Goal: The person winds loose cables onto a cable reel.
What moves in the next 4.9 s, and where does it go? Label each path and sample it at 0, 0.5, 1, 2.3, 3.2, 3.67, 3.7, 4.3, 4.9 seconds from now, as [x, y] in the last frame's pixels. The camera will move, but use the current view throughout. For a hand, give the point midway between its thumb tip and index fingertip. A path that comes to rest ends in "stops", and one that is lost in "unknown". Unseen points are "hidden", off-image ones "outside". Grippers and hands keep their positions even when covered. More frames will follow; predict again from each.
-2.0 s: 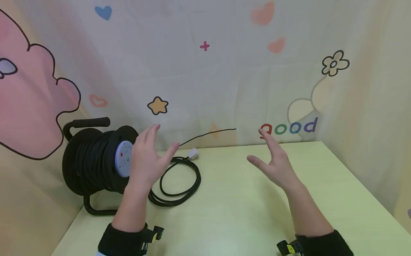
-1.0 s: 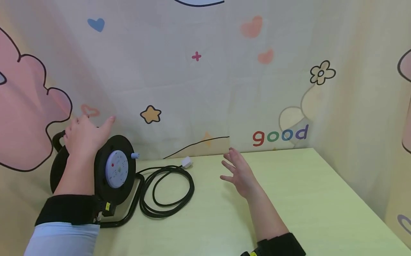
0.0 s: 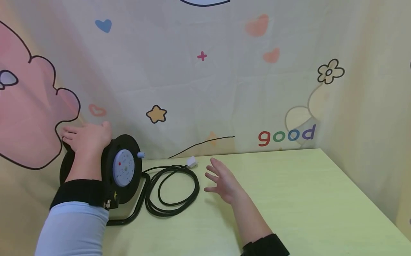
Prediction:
black cable reel: [107, 170] [109, 171] [126, 172] [135, 176] [125, 182] stops
black cable with white plug: [173, 189] [173, 189] [173, 189] [173, 189] [173, 189] [173, 189] [173, 189] [206, 207] [207, 207]
right hand: [214, 158] [217, 157] [220, 157] [217, 159] [217, 159] [203, 158] [202, 158] [197, 172] [202, 174]

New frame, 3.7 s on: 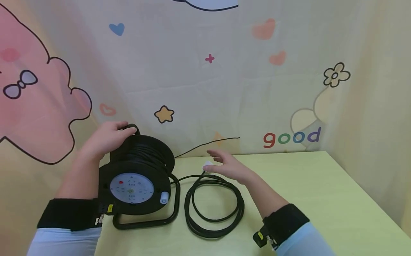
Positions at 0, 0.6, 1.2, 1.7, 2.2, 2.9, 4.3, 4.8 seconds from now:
black cable with white plug: [214, 205] [212, 205] [212, 205] [218, 206] [229, 206] [240, 203] [237, 205] [241, 212]
left hand: [140, 124] [135, 133] [135, 133] [136, 132] [136, 133] [137, 130] [162, 179] [164, 180]
right hand: [208, 157] [203, 171] [207, 174] [225, 177] [243, 183] [253, 182] [211, 176] [217, 180]

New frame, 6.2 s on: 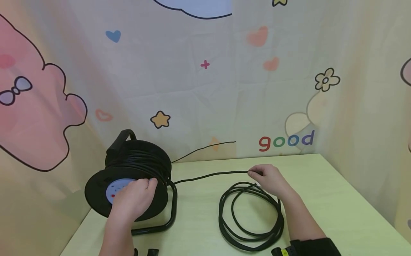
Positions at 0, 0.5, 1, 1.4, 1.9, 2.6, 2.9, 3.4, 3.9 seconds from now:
black cable with white plug: [250, 215] [248, 215] [245, 218] [242, 219] [241, 219] [247, 217] stops
left hand: [161, 181] [167, 193] [167, 203] [162, 211] [163, 210] [163, 211] [163, 210] [161, 211] [149, 219]
right hand: [248, 171] [235, 173] [217, 176] [210, 179] [219, 179] [259, 170] [257, 168] [250, 166] [238, 168]

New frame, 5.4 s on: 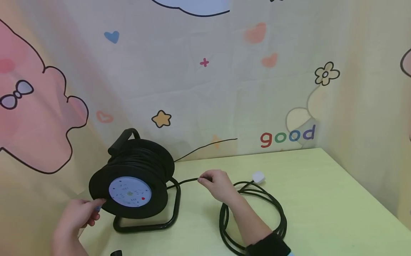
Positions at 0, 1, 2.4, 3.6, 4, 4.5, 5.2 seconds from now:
black cable with white plug: [252, 215] [253, 215] [255, 209] [262, 202] [262, 202] [261, 202] [258, 202]
left hand: [113, 202] [111, 193] [110, 194] [110, 192] [112, 190] [111, 184] [113, 172]
right hand: [202, 177] [201, 183] [256, 165] [264, 163] [262, 163] [254, 164] [242, 166]

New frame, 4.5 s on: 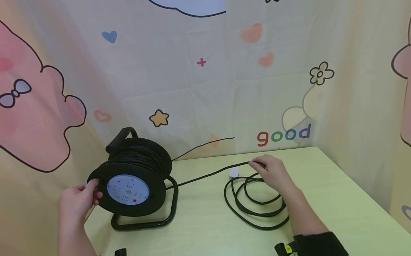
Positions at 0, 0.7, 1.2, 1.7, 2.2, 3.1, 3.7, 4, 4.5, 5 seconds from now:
black cable with white plug: [257, 199] [254, 199] [255, 200] [258, 199] [260, 200] [258, 203] [245, 209] [245, 208] [247, 204] [250, 202]
left hand: [109, 182] [110, 170] [123, 168] [142, 174] [158, 182] [165, 191] stops
right hand: [250, 162] [238, 164] [228, 166] [212, 170] [202, 173] [193, 182] [217, 180] [227, 177] [245, 172] [242, 167]

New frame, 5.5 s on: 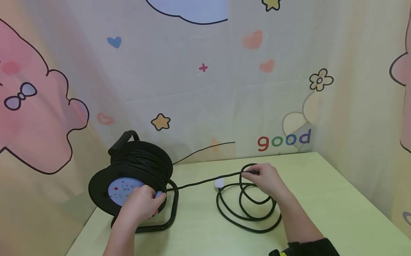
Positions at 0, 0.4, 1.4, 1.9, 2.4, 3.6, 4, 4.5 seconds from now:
left hand: [165, 197] [165, 198] [166, 200] [167, 204] [161, 210] [147, 216] stops
right hand: [243, 172] [243, 173] [240, 174] [230, 176] [218, 177] [203, 182] [213, 185] [241, 179]

